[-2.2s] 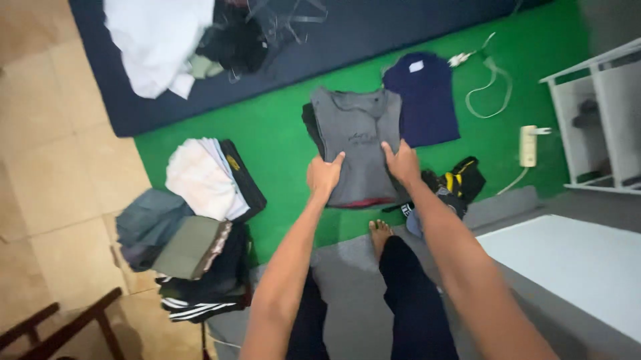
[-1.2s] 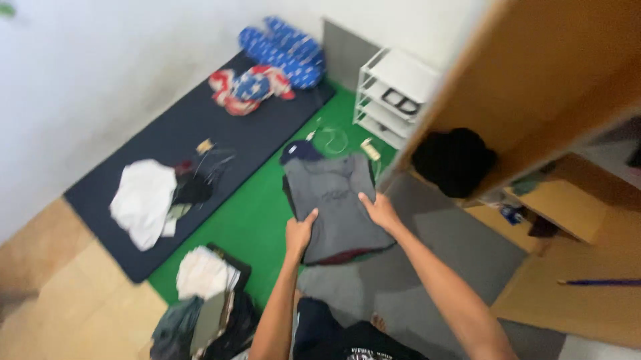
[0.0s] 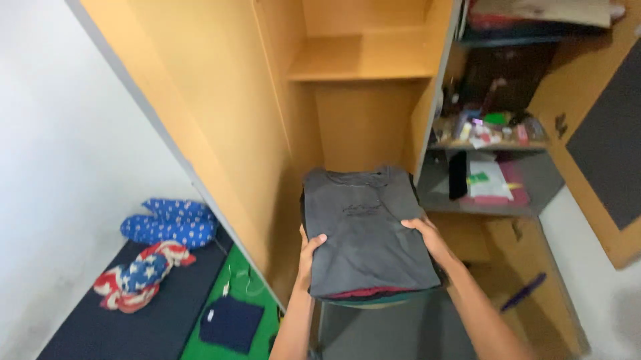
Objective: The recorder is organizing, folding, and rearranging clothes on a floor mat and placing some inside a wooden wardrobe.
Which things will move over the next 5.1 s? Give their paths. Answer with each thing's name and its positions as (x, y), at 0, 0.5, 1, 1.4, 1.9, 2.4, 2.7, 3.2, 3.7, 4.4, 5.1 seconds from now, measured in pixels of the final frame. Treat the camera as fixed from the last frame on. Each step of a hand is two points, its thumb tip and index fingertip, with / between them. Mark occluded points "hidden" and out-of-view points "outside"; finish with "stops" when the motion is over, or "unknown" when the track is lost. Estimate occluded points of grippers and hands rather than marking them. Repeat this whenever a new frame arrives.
stack of folded T-shirts with gray top: (366, 233) (373, 113) (357, 51) (356, 46) (358, 42) (361, 40) (356, 30) (354, 34) (353, 40) (350, 41) (353, 49)
left hand: (322, 238)/(315, 214) (330, 106)/(324, 87) (328, 45)/(309, 23) (328, 45)/(315, 26) (363, 47)/(355, 31) (354, 78)/(367, 44) (343, 72)/(350, 33) (328, 73)/(333, 44) (311, 63)/(319, 42) (347, 43)/(341, 33) (347, 34)/(343, 34)
right hand: (406, 222)/(400, 213) (417, 100)/(408, 100) (383, 32)/(383, 30) (381, 30)/(390, 22) (359, 30)/(359, 27) (369, 34)/(371, 35) (356, 80)/(355, 35) (357, 70)/(360, 39) (377, 37)/(385, 39) (347, 41)/(347, 34) (352, 39)/(357, 36)

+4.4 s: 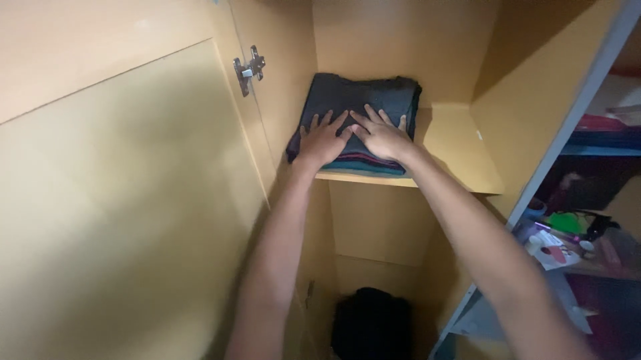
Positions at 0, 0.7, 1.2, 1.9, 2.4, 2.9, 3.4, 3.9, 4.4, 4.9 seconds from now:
stack of folded T-shirts with gray top: (358, 122) (360, 126) (364, 135) (356, 137) (357, 131) (362, 123) (361, 117) (357, 123) (349, 120) (351, 123)
left hand: (354, 128)/(345, 109) (353, 111)/(347, 107) (358, 105)/(337, 92) (350, 96)/(323, 82) (348, 105)/(347, 97) (345, 128)/(341, 114) (308, 138)/(318, 122) (342, 179)/(304, 154) (337, 191)/(312, 163) (290, 158)/(273, 126)
right hand: (353, 128)/(354, 111) (360, 120)/(366, 110) (354, 108)/(366, 91) (353, 98)/(373, 93) (352, 99)/(365, 81) (344, 124)/(346, 108) (346, 134)/(343, 121) (400, 161)/(411, 134) (376, 189)/(382, 163) (408, 102)/(388, 108)

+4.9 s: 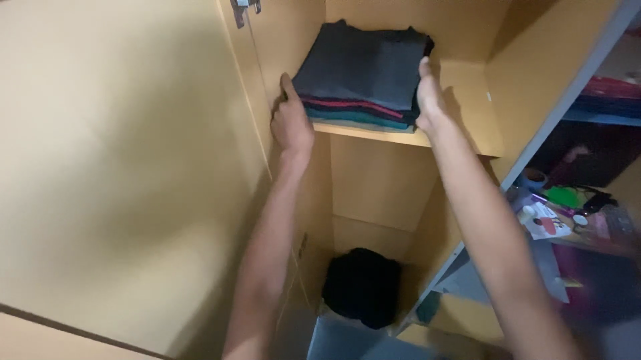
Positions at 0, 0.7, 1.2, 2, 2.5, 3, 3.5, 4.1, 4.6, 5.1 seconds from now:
stack of folded T-shirts with gray top: (363, 75) (359, 74) (361, 74) (365, 75) (365, 75) (368, 83) (369, 108) hidden hidden hidden
left hand: (295, 110)/(278, 73) (307, 136)/(302, 117) (362, 149)/(366, 113) (370, 165)/(367, 130) (373, 158)/(364, 122) (347, 135)/(325, 92) (319, 224)/(290, 189) outside outside outside
right hand: (427, 55)/(405, 63) (418, 78)/(413, 82) (384, 115)/(377, 90) (406, 142)/(428, 123) (408, 130)/(423, 108) (380, 98)/(400, 79) (324, 194)/(330, 158) (301, 325)/(301, 290) outside outside

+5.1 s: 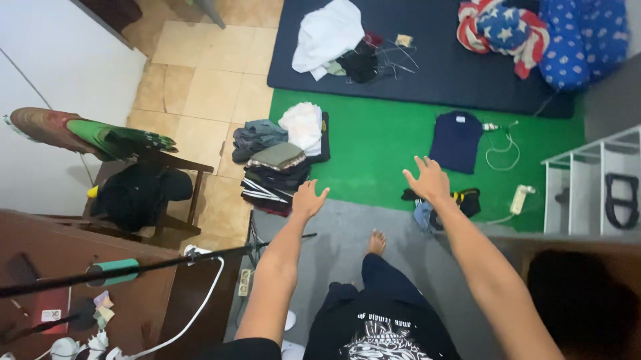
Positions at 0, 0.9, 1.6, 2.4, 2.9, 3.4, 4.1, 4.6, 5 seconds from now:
cream shirt with peach embroidery: (301, 126) (301, 126) (301, 126) (326, 58) (327, 56) (328, 56) (366, 33) (421, 54) (431, 61)
left hand: (328, 190)/(315, 179) (346, 141)/(332, 134) (336, 68)/(323, 61) (313, 62)/(305, 72) (320, 60)/(306, 64) (308, 64)/(299, 79) (351, 27)/(349, 30) (410, 67)/(403, 65) (414, 73)/(408, 73)
right hand: (405, 173)/(418, 156) (387, 112)/(393, 99) (350, 66)/(347, 53) (334, 59)/(344, 57) (337, 66)/(338, 68) (344, 59)/(342, 61) (377, 37)/(376, 36) (440, 78)/(442, 75) (452, 64)/(455, 69)

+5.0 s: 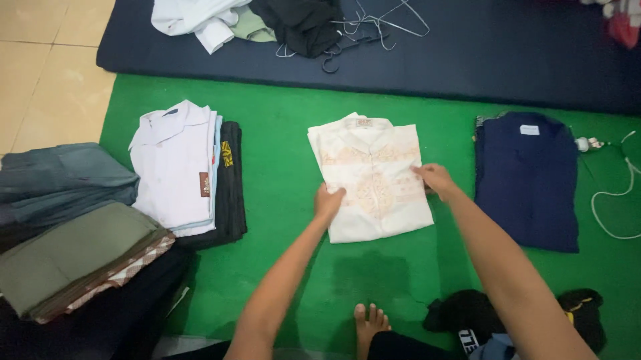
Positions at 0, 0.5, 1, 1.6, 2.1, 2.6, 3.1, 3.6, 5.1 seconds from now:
cream shirt with peach embroidery: (372, 178) (378, 190) (368, 172) (370, 165) (379, 168) (393, 164) (393, 187) (393, 199) (453, 225)
left hand: (344, 190)/(334, 186) (348, 158)/(343, 157) (324, 141)/(312, 134) (366, 175)/(357, 153) (373, 184)/(352, 163) (384, 203)/(361, 180) (360, 152)/(348, 153) (358, 170)/(371, 164) (424, 267)/(401, 246)
right hand: (409, 172)/(413, 177) (397, 147)/(394, 150) (389, 131)/(390, 130) (384, 151)/(391, 129) (384, 182)/(392, 157) (401, 190)/(417, 166) (418, 154)/(423, 154) (402, 155)/(393, 155) (492, 262)/(503, 247)

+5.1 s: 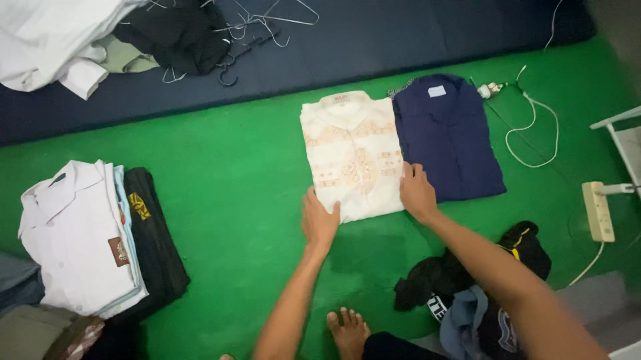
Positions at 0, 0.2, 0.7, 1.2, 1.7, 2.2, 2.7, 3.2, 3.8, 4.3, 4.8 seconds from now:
cream shirt with peach embroidery: (355, 156) (362, 150) (360, 133) (353, 118) stops
white collared shirt: (79, 238) (79, 238) (79, 238) (79, 238) (79, 238) (94, 196) (78, 198) (63, 198) (220, 135) (227, 124) (232, 125)
left hand: (338, 202)/(315, 189) (363, 175)/(354, 150) (356, 138)/(350, 114) (329, 135)/(321, 103) (58, 175)/(9, 147) (67, 194)/(66, 210) (76, 206)/(50, 207) (61, 190)/(43, 193) (203, 150)/(183, 144) (211, 126)/(198, 117) (219, 124)/(190, 105)
right hand: (399, 180)/(407, 163) (390, 166)/(398, 146) (357, 129)/(366, 110) (350, 114)/(367, 92) (146, 85)/(157, 39) (114, 170)/(134, 162) (96, 181)/(117, 171) (70, 153)/(81, 145) (265, 130)/(269, 115) (266, 125)/(274, 123) (273, 129)/(280, 127)

